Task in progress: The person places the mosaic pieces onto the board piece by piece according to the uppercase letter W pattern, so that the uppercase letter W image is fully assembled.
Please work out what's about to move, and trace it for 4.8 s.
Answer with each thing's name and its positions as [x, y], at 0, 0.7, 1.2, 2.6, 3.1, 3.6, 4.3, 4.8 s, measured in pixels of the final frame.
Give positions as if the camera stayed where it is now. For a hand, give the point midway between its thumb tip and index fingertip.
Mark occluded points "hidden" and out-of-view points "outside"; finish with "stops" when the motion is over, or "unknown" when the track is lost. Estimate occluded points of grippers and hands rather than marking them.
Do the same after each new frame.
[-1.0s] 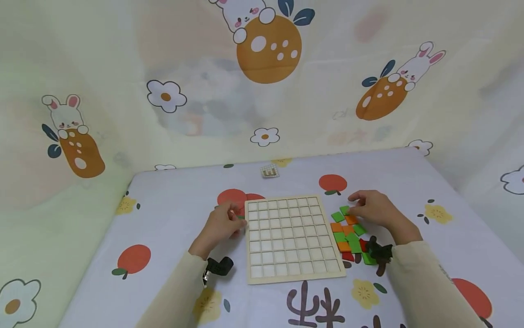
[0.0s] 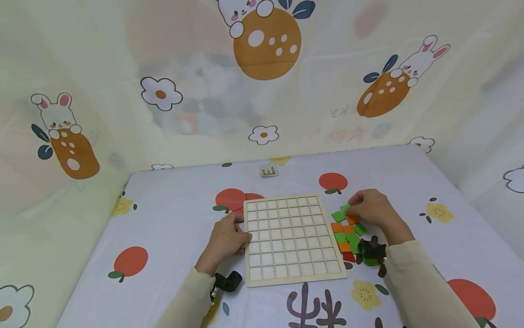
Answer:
green square tile: [346, 209] [344, 205] [343, 204] [312, 217] [308, 218] stops
right hand: [352, 207] [348, 200] [348, 203] [318, 217] [314, 219] stops

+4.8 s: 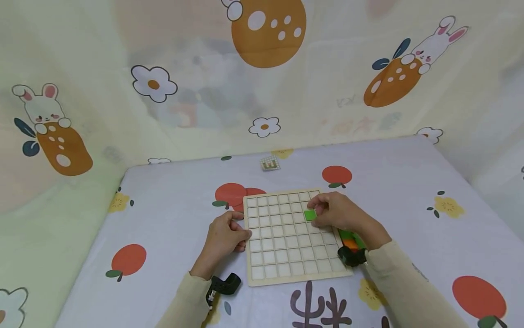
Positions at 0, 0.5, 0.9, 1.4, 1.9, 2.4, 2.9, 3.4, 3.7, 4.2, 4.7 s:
orange square tile: [353, 224] [353, 224] [353, 224] [353, 226] [353, 226] [346, 220] [343, 219] [342, 218] [332, 216] [317, 222] [315, 226]
right hand: [317, 214] [343, 209] [355, 219] [358, 226] [357, 226] [351, 216] [349, 215] [348, 218] [339, 216] [325, 223] [323, 226]

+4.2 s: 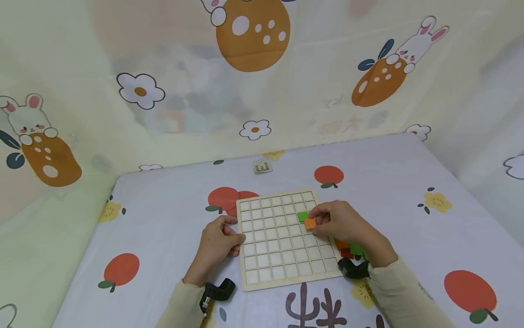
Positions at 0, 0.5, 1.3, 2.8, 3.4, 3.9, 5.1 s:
right hand: [318, 224] [316, 227] [314, 227] [342, 208] [343, 212] [337, 209] [331, 215]

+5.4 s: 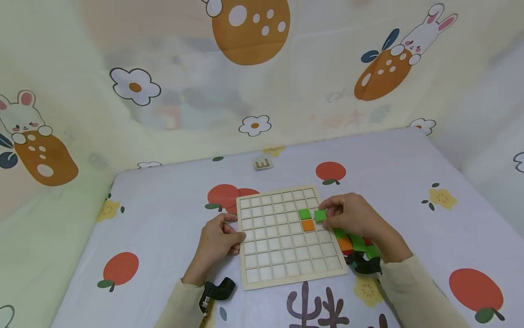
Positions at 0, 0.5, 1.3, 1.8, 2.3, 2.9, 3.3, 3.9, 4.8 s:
green square tile: [320, 215] [314, 231] [311, 236] stops
red quarter-circle tile: hidden hidden hidden hidden hidden hidden [367, 237] [365, 237] [357, 232]
right hand: [327, 216] [321, 231] [320, 236] [320, 236] [321, 230] [354, 224] [371, 235] [370, 241] [361, 232]

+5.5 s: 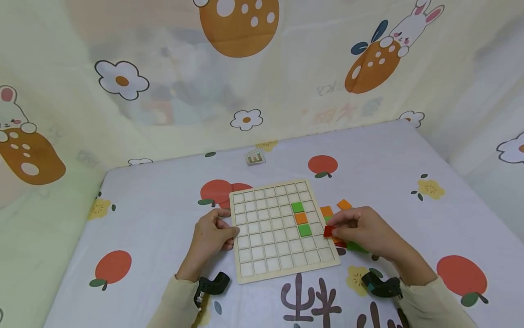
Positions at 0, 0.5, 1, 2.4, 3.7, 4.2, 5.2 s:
red quarter-circle tile: [328, 231] [315, 240] [311, 242] stops
right hand: [335, 227] [324, 234] [320, 235] [318, 236] [356, 212] [356, 215] [357, 217]

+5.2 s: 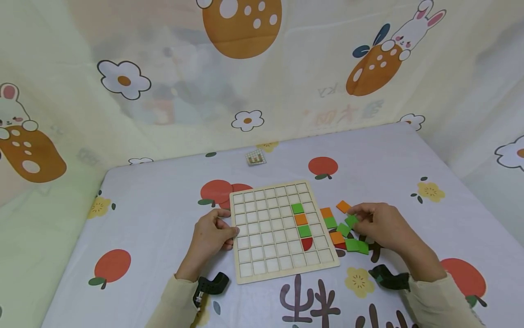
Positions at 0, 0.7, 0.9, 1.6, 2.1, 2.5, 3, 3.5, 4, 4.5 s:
green square tile: [351, 220] [345, 218] [335, 221] [304, 238] [298, 243] stops
right hand: [357, 219] [350, 219] [341, 221] [311, 237] [307, 242] [305, 243] [304, 244] [304, 243] [304, 241] [323, 220]

